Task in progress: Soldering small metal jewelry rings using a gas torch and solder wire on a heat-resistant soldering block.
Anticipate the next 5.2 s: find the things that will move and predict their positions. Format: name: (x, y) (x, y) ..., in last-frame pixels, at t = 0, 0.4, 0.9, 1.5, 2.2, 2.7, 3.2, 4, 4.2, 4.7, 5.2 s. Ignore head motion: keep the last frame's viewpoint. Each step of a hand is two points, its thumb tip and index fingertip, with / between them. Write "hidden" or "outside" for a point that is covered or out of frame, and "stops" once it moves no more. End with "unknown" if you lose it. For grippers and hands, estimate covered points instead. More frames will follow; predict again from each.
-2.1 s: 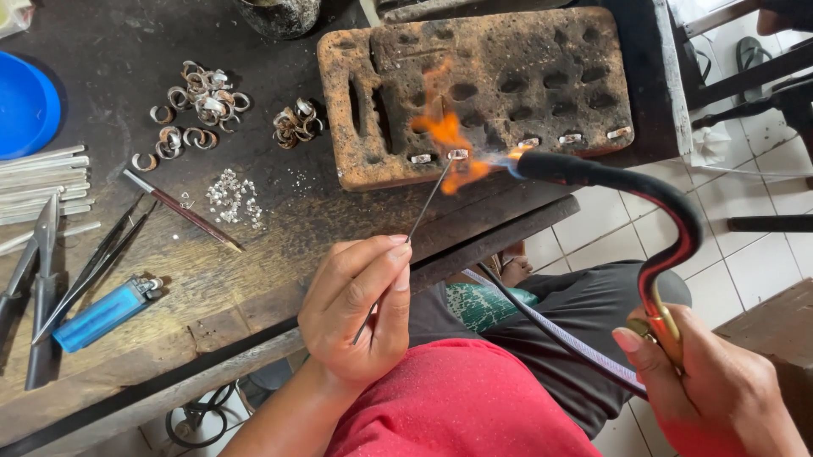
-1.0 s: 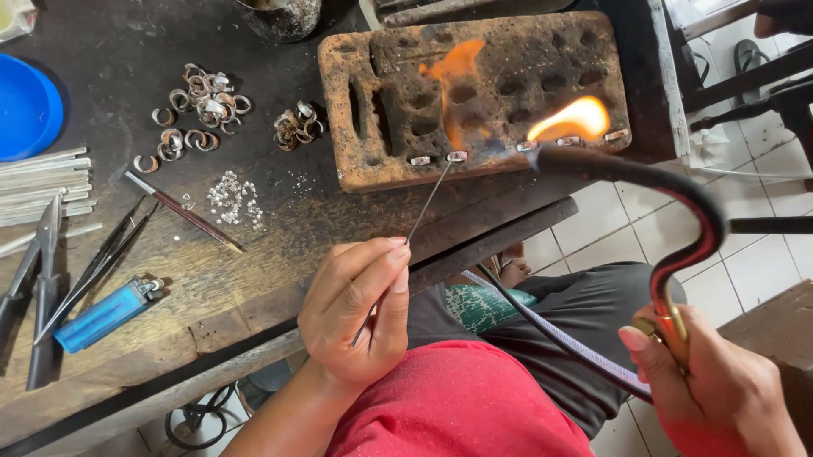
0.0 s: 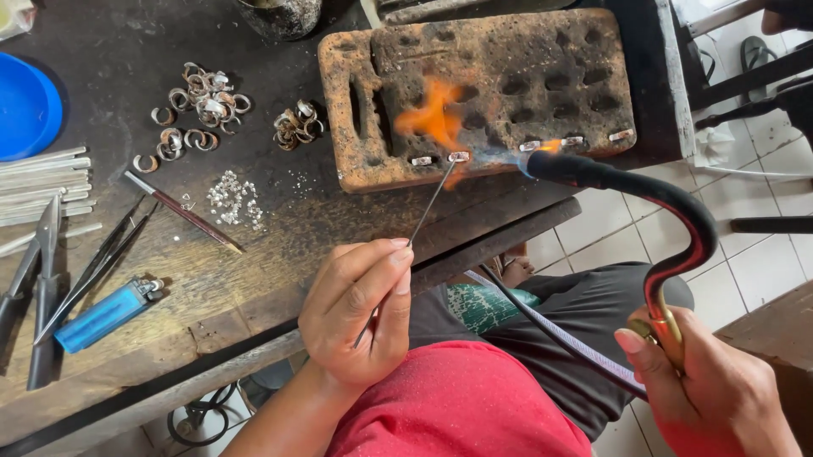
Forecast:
gas torch with curved neck: (704, 234) (693, 234) (701, 231) (702, 231) (705, 231) (706, 232) (772, 246) (647, 191) (710, 175) (723, 178) (748, 157)
thin metal soldering pick: (412, 239) (412, 237) (413, 237) (412, 237) (413, 236) (413, 235) (407, 240) (411, 253) (414, 251) (421, 246) (386, 246)
small silver ring: (459, 157) (459, 157) (459, 157) (459, 157) (459, 157) (459, 157) (459, 157) (459, 157) (459, 157) (457, 154) (437, 147)
left hand: (404, 271)/(408, 257) (405, 270)/(409, 256) (405, 270)/(409, 256) (404, 269)/(408, 255) (404, 270)/(408, 255) (403, 270)/(410, 255) (397, 276)/(401, 261) (404, 280)/(409, 269) (406, 281)/(413, 265) (417, 270)/(423, 256) (375, 278)/(380, 260)
right hand: (630, 342)/(643, 334) (629, 342)/(641, 330) (630, 341)/(640, 326) (629, 342)/(641, 332) (629, 342)/(641, 332) (629, 341)/(640, 329) (654, 318)/(648, 325) (584, 306)/(587, 312) (599, 302)/(600, 306) (604, 301)/(606, 306) (609, 293)/(608, 301)

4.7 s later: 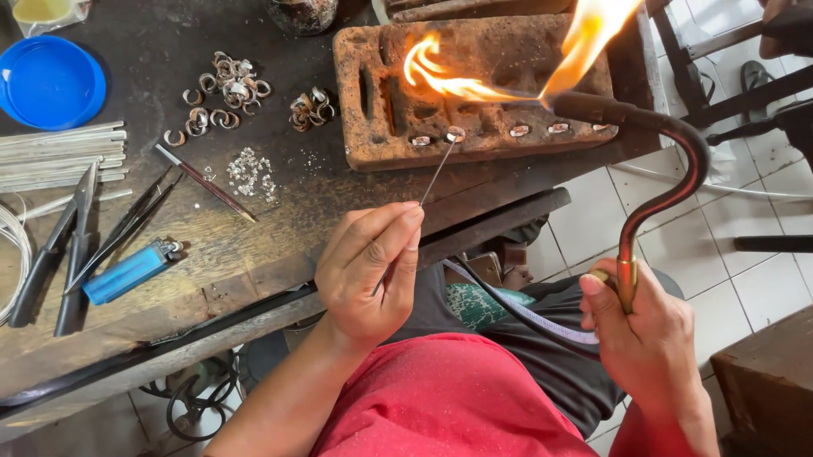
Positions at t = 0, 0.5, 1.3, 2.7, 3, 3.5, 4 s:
gas torch with curved neck: (697, 163) (717, 141) (684, 179) (685, 172) (676, 183) (640, 198) (671, 182)
thin metal soldering pick: (419, 207) (387, 201) (231, 197) (320, 225) (353, 217) (361, 221) (362, 217)
small silver ring: (455, 135) (437, 125) (282, 126) hidden hidden hidden hidden
left hand: (415, 230)/(420, 216) (377, 232)/(381, 211) (229, 218)/(235, 196) (314, 241)/(324, 223) (347, 244)/(350, 226) (355, 242)/(358, 225) (355, 244)/(357, 226)
right hand: (591, 279)/(593, 286) (595, 271)/(595, 280) (591, 263)/(588, 280) (620, 294)/(623, 293) (618, 299)/(623, 298) (607, 304)/(641, 324) (615, 301)/(632, 315)

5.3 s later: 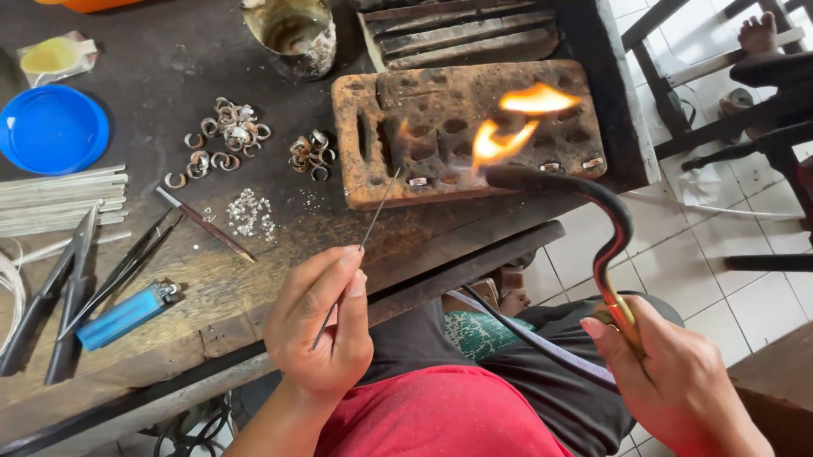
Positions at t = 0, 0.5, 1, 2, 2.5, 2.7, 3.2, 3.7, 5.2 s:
gas torch with curved neck: (622, 227) (608, 224) (619, 220) (655, 212) (659, 204) (601, 225) (643, 213) (642, 226) (627, 229)
right hand: (596, 330)/(630, 354) (595, 329)/(626, 350) (603, 334)/(638, 355) (609, 332)/(622, 336) (612, 324)/(616, 328) (595, 331)/(604, 335) (608, 331)/(612, 326) (610, 334)/(606, 324) (603, 338)/(609, 335)

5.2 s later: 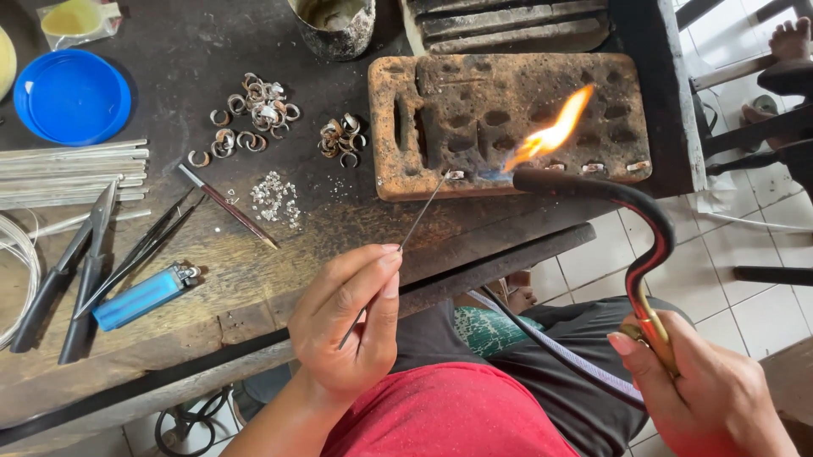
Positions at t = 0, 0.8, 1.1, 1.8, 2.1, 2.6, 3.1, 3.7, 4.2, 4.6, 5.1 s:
gas torch with curved neck: (663, 235) (753, 213) (665, 236) (671, 233) (671, 235) (671, 233) (692, 228) (675, 233) (674, 233) (681, 226) (652, 231)
right hand: (629, 346)/(634, 343) (653, 339)/(658, 337) (628, 347)/(648, 358) (627, 345)/(638, 346) (627, 346)/(646, 355) (627, 345)/(649, 358) (638, 346)/(639, 339) (644, 354)/(647, 347) (649, 347)/(643, 337) (652, 345)/(662, 350) (636, 347)/(661, 367)

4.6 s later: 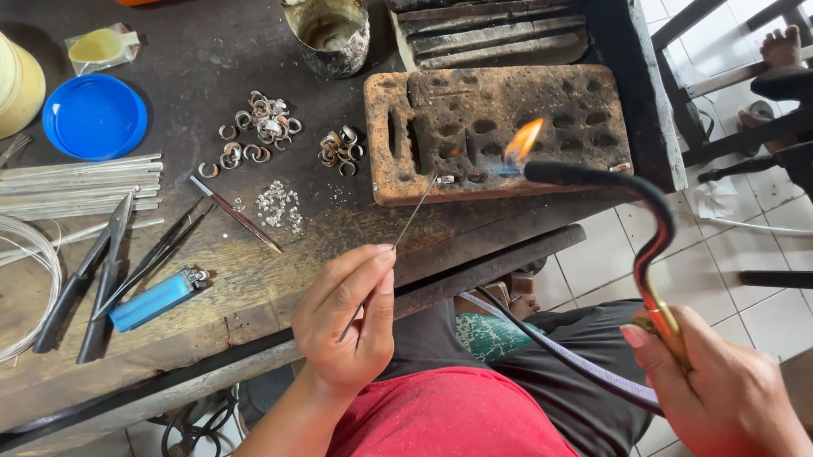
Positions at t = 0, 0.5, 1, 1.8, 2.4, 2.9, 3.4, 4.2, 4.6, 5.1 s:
gas torch with curved neck: (664, 223) (637, 230) (655, 224) (666, 226) (662, 220) (667, 217) (687, 209) (627, 228) (680, 213) (647, 230)
right hand: (642, 339)/(652, 345) (627, 343)/(652, 361) (628, 342)/(665, 363) (627, 343)/(642, 355) (626, 336)/(638, 350) (635, 336)/(637, 341) (643, 333)/(648, 336) (624, 341)/(646, 358) (654, 333)/(664, 345) (630, 347)/(645, 359)

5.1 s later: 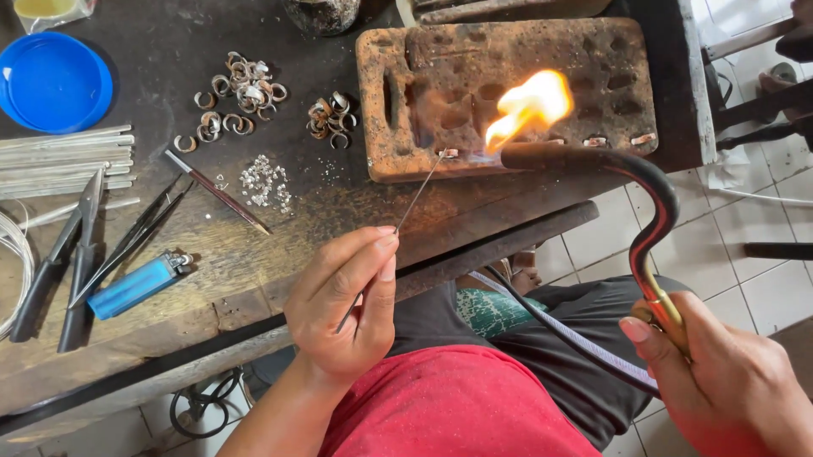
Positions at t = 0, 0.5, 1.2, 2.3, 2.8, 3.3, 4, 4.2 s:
gas torch with curved neck: (666, 208) (695, 201) (691, 208) (739, 192) (684, 211) (685, 212) (682, 212) (699, 206)
right hand: (641, 332)/(655, 344) (638, 331)/(643, 330) (638, 334)/(646, 339) (644, 329)/(653, 339) (627, 333)/(632, 340) (618, 333)/(623, 338) (617, 330)/(621, 337) (627, 329)/(631, 332)

